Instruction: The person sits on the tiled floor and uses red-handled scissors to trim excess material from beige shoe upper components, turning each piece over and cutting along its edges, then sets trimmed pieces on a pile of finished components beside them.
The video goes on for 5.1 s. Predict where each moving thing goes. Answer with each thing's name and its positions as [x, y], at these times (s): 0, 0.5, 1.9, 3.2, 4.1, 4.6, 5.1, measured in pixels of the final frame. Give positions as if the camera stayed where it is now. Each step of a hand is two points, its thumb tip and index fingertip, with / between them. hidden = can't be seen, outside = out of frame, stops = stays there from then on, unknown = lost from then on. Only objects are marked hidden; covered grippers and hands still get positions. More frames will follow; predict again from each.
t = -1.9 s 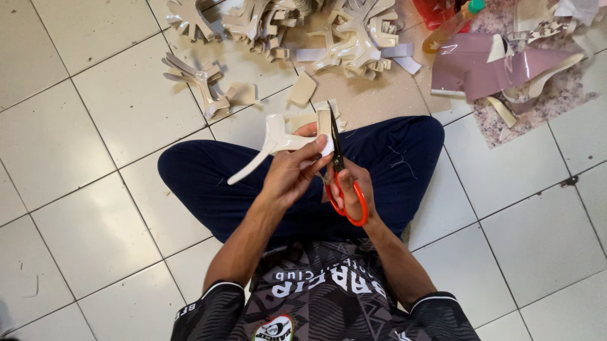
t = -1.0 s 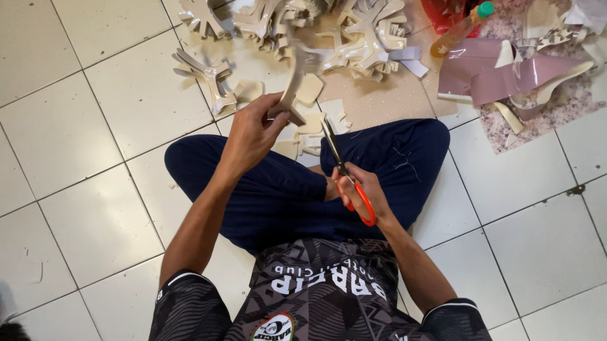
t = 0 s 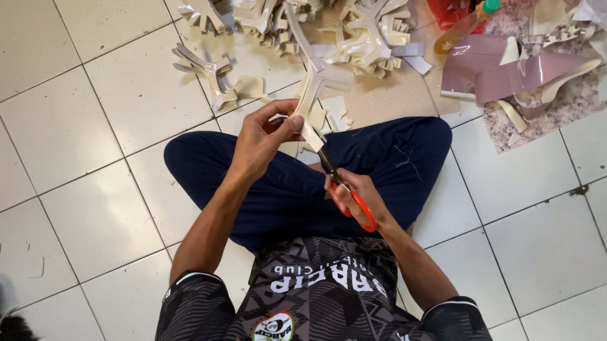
red-handled scissors: [337, 179] [341, 169] [342, 167] [346, 175] [342, 181] [343, 168] [336, 156]
beige branched shoe upper piece: [314, 81] [317, 89] [334, 135] [294, 121] [295, 146] [264, 140] [211, 75]
left hand: [299, 120]/[302, 106] [323, 141]/[316, 116] [316, 125]/[313, 119] [301, 134]/[292, 126] [305, 139]/[301, 124] [262, 119]/[253, 102] [188, 63]/[167, 61]
right hand: [338, 188]/[330, 190] [344, 174]/[329, 180] [348, 177]/[327, 173] [344, 186]/[338, 182] [342, 192]/[335, 194] [344, 169]/[339, 182] [336, 154]/[330, 170]

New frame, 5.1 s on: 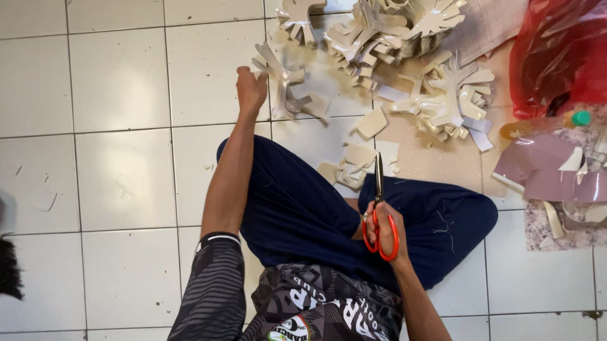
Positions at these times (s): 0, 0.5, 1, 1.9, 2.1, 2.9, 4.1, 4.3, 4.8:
red-handled scissors: [379, 204] [393, 199] [450, 230] [457, 246] [438, 269] [442, 267] [469, 275] [454, 291] [418, 285]
beige branched shoe upper piece: hidden hidden [455, 89] [440, 205] [428, 222] [424, 223] [450, 213] [437, 224] [425, 221]
left hand: [270, 65]/[251, 55] [316, 79]/[315, 62] [445, 90]/[452, 73] [440, 198]/[437, 194] [436, 221]/[435, 219] [412, 223]/[405, 208] [421, 228]/[431, 224] [423, 238]/[431, 235] [427, 222]/[421, 217]
right hand: [381, 202]/[368, 214] [383, 200]/[383, 197] [452, 228]/[433, 229] [464, 256]/[437, 237] [458, 275]/[420, 258] [463, 268]/[423, 257] [464, 273]/[454, 261] [469, 299]/[435, 282] [444, 287]/[401, 282]

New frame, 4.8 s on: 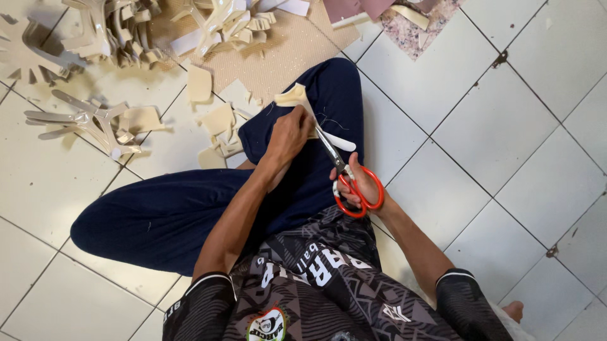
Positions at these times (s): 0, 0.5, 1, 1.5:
red-handled scissors: [342, 170] [349, 149] [355, 137] [299, 170]
beige branched shoe upper piece: [308, 116] [309, 126] [307, 126] [225, 121]
left hand: [310, 115]/[304, 116] [305, 102]/[299, 103] [319, 137]/[297, 127] [232, 115]/[216, 116]
right hand: [358, 153]/[332, 180] [364, 132]/[339, 158] [372, 128]/[341, 144] [287, 166]/[281, 168]

